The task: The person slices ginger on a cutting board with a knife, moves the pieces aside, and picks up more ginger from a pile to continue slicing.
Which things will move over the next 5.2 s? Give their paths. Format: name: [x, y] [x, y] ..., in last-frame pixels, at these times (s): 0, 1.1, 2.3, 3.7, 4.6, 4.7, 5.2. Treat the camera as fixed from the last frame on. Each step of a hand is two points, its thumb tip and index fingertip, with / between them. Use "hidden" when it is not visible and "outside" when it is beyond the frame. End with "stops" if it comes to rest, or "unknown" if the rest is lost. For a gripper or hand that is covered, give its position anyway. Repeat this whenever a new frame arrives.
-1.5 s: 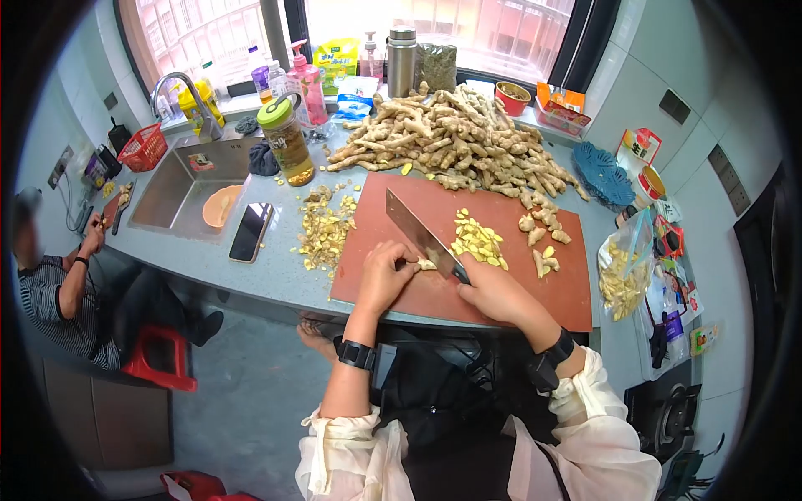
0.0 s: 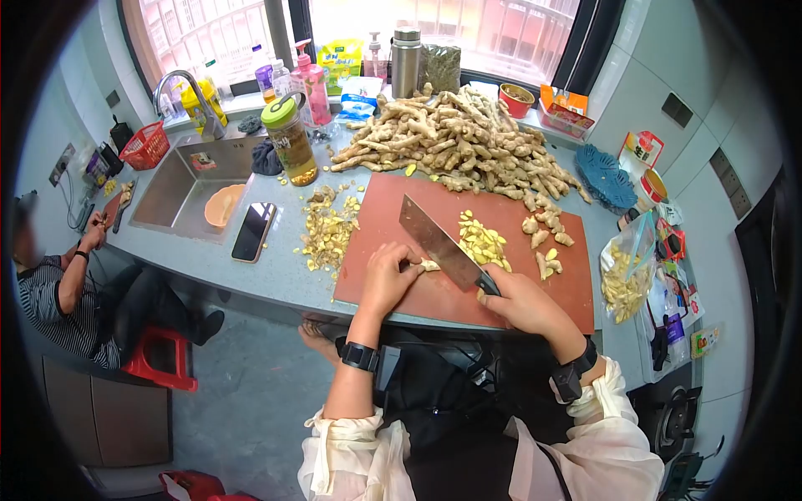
steel cleaver with black handle: [442, 247] [420, 236] [440, 237] [437, 239] [417, 232] [424, 240] [423, 231]
right hand: [484, 301]/[489, 284] [457, 287]/[465, 271] [473, 292]/[477, 279] [477, 293]/[483, 277] [455, 282]/[462, 265] [464, 288]/[471, 272] [455, 285]/[462, 270]

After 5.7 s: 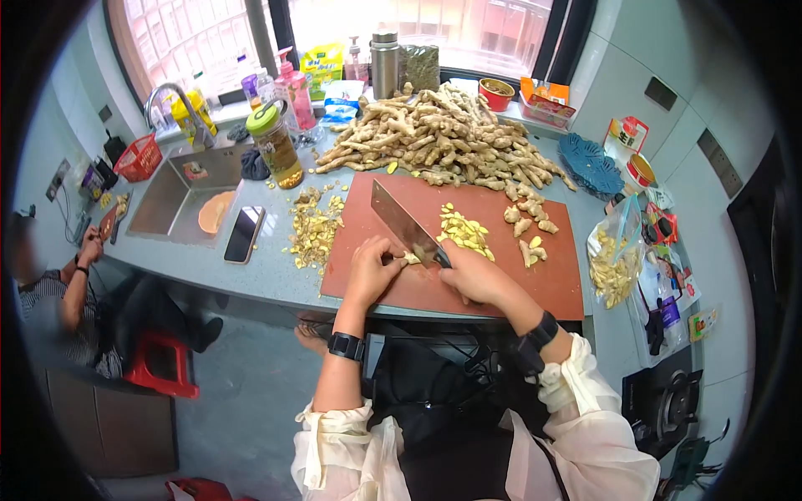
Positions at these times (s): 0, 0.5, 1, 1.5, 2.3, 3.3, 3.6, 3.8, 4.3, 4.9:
steel cleaver with black handle: [409, 227] [448, 223] [453, 240] [476, 251] [479, 235] [469, 232] [452, 236] [445, 240] [432, 247] [426, 234]
small piece of ginger root: [410, 258] [409, 257] [411, 257] [411, 257] [411, 257] [425, 256] stops
left hand: [404, 261]/[397, 257] [404, 261]/[398, 256] [377, 231]/[374, 221] [465, 238]/[463, 235] [406, 201]/[404, 185] [422, 262]/[418, 253] [420, 263]/[414, 258] stops
right hand: [443, 273]/[444, 259] [478, 276]/[474, 262] [512, 274]/[501, 252] [515, 276]/[503, 258] [522, 284]/[519, 256] [512, 283]/[505, 253] [502, 285]/[493, 252] [497, 288]/[486, 254] [487, 288]/[479, 267] [473, 277]/[466, 253]

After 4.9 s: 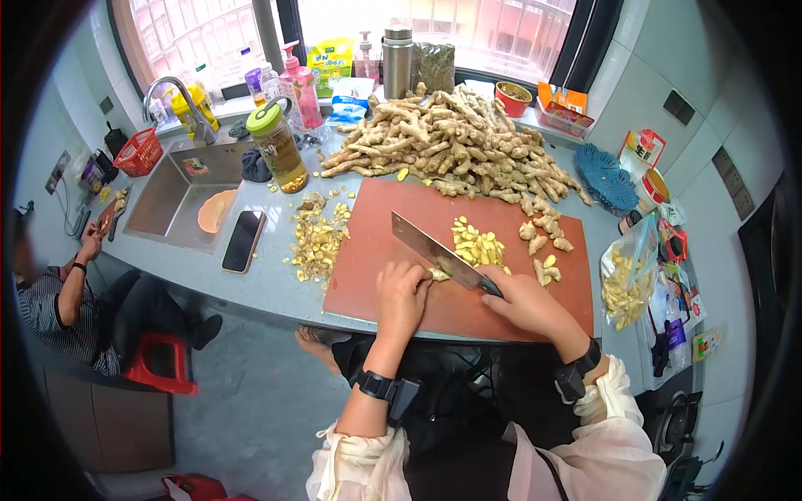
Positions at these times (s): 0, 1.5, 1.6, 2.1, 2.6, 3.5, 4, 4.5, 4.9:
steel cleaver with black handle: [439, 253] [420, 251] [423, 255] [438, 261] [432, 245] [441, 257] [438, 262] [421, 250] [437, 263]
right hand: [486, 301]/[480, 275] [469, 294]/[471, 278] [472, 299]/[475, 281] [489, 307]/[494, 287] [475, 300]/[476, 273] [490, 308]/[487, 278] [487, 309]/[492, 288] [470, 299]/[475, 281] [483, 311]/[487, 293]

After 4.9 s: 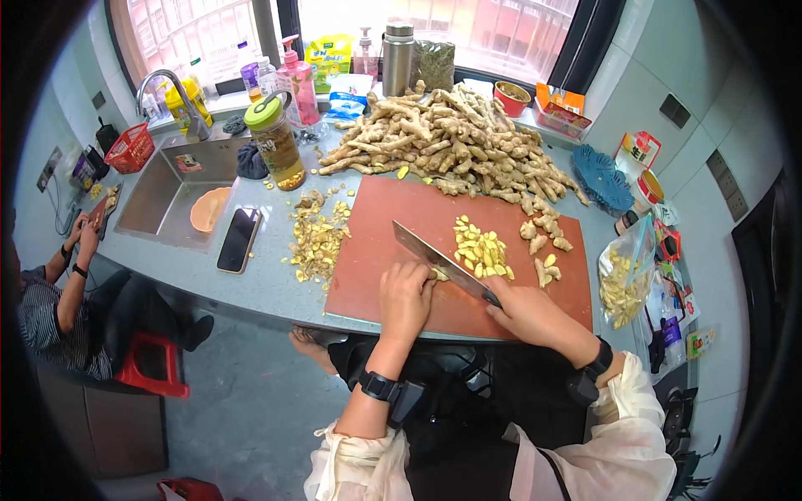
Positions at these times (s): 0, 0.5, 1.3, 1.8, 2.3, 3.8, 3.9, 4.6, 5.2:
steel cleaver with black handle: [441, 263] [444, 253] [439, 257] [412, 236] [427, 242] [435, 246] [449, 258] [463, 254] [452, 264]
right hand: [488, 310]/[492, 292] [487, 303]/[489, 279] [486, 306]/[494, 288] [451, 283]/[457, 265] [470, 290]/[472, 268] [467, 301]/[474, 281] [481, 312]/[487, 293] [503, 312]/[502, 283] [497, 317]/[499, 293]

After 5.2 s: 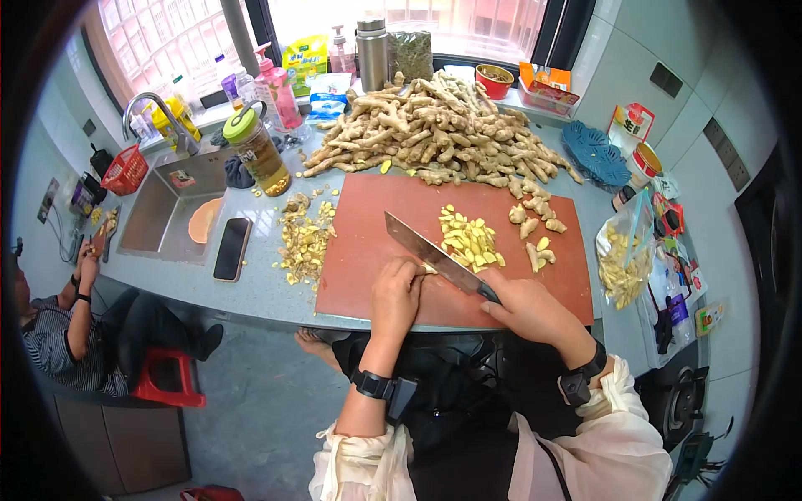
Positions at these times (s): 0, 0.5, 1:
steel cleaver with black handle: [435, 256] [417, 243] [422, 253]
right hand: [485, 307]/[486, 282] [468, 296]/[467, 269] [472, 298]/[477, 279]

